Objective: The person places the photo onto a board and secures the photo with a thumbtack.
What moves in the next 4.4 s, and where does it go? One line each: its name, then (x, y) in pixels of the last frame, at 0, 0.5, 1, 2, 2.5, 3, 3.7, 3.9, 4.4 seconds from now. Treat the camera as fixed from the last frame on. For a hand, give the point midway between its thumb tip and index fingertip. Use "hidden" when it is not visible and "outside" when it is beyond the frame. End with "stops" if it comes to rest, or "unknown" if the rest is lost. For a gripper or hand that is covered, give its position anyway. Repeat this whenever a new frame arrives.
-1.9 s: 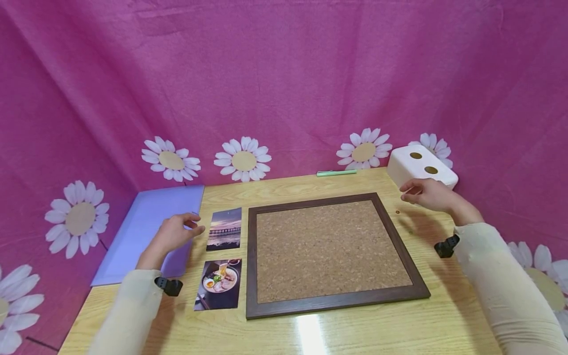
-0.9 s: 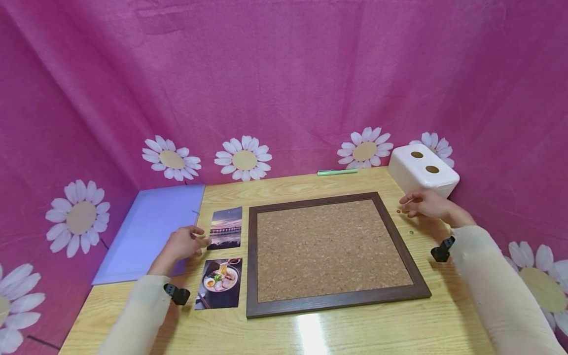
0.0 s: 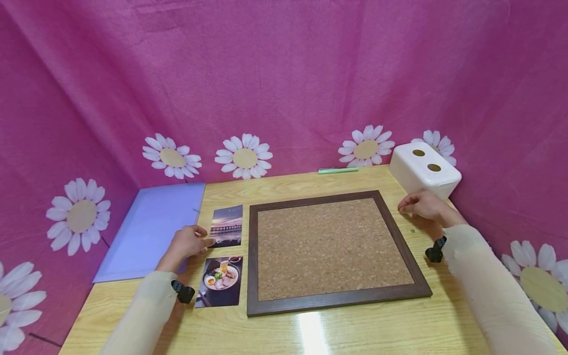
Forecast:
sunset bridge photo: (225, 227) (226, 227) (224, 228) (221, 222) (226, 217) (239, 218) (264, 228) (269, 232) (282, 238)
red thumbtack: (399, 209) (400, 210) (400, 210) (403, 208) (398, 201) (386, 194) (364, 196) (359, 198) (345, 203)
left hand: (217, 236) (217, 235) (217, 235) (214, 228) (219, 223) (231, 225) (254, 232) (260, 234) (272, 239)
right hand: (397, 208) (397, 208) (397, 208) (401, 204) (397, 198) (387, 193) (366, 196) (361, 198) (346, 202)

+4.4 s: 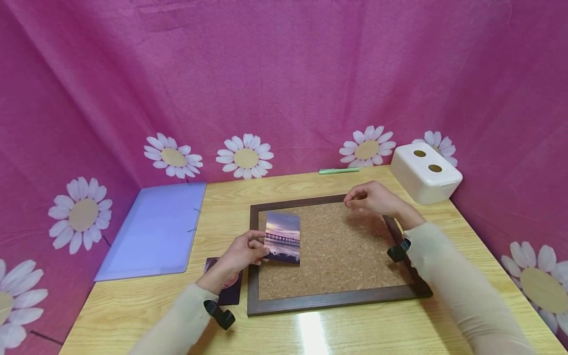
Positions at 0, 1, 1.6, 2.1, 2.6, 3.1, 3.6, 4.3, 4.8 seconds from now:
sunset bridge photo: (282, 238) (292, 246) stops
red thumbtack: (345, 203) (313, 218) (298, 223) (292, 224) stops
right hand: (347, 203) (316, 217) (300, 221) (296, 222) (295, 222) (294, 221) (295, 221) (296, 221) (303, 219)

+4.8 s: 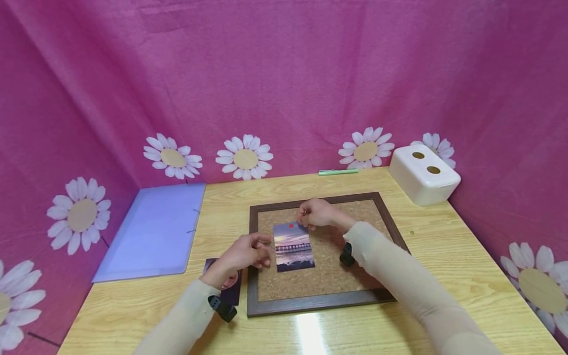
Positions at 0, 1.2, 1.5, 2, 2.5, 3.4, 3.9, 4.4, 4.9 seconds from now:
ramen bowl photo: (226, 285) (226, 285) (226, 285) (226, 285) (226, 285) (221, 276) (223, 270) (225, 263) (241, 244)
green thumbtack: (412, 233) (412, 233) (412, 233) (412, 233) (412, 233) (412, 233) (412, 233) (412, 231) (409, 211)
left hand: (276, 241) (228, 254) (217, 259) (208, 268) (208, 273) (209, 274) (211, 273) (212, 263) (225, 247)
right hand: (302, 220) (343, 208) (354, 205) (368, 202) (381, 203) (397, 212) (412, 228) (410, 228) (408, 208)

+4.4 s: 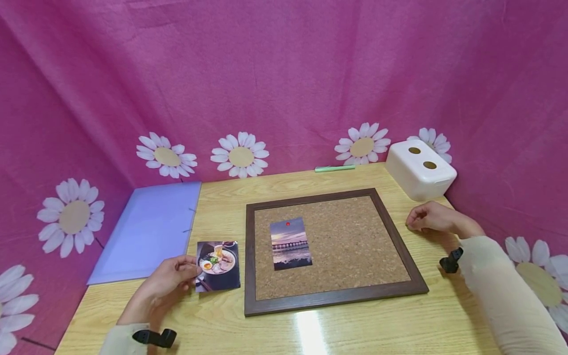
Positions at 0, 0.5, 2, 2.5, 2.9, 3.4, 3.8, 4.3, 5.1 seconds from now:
ramen bowl photo: (217, 266) (232, 247) (310, 228) (333, 228) (344, 229) (348, 232) (352, 234) stops
green thumbtack: (408, 227) (406, 208) (383, 198) (374, 198) (370, 198) (363, 205) (352, 217) (347, 218) (346, 219)
left hand: (209, 263) (221, 247) (297, 227) (319, 227) (330, 228) (336, 231) stops
right hand: (407, 224) (404, 204) (382, 194) (375, 194) (371, 195) (363, 202) (352, 213) (348, 216) (348, 217)

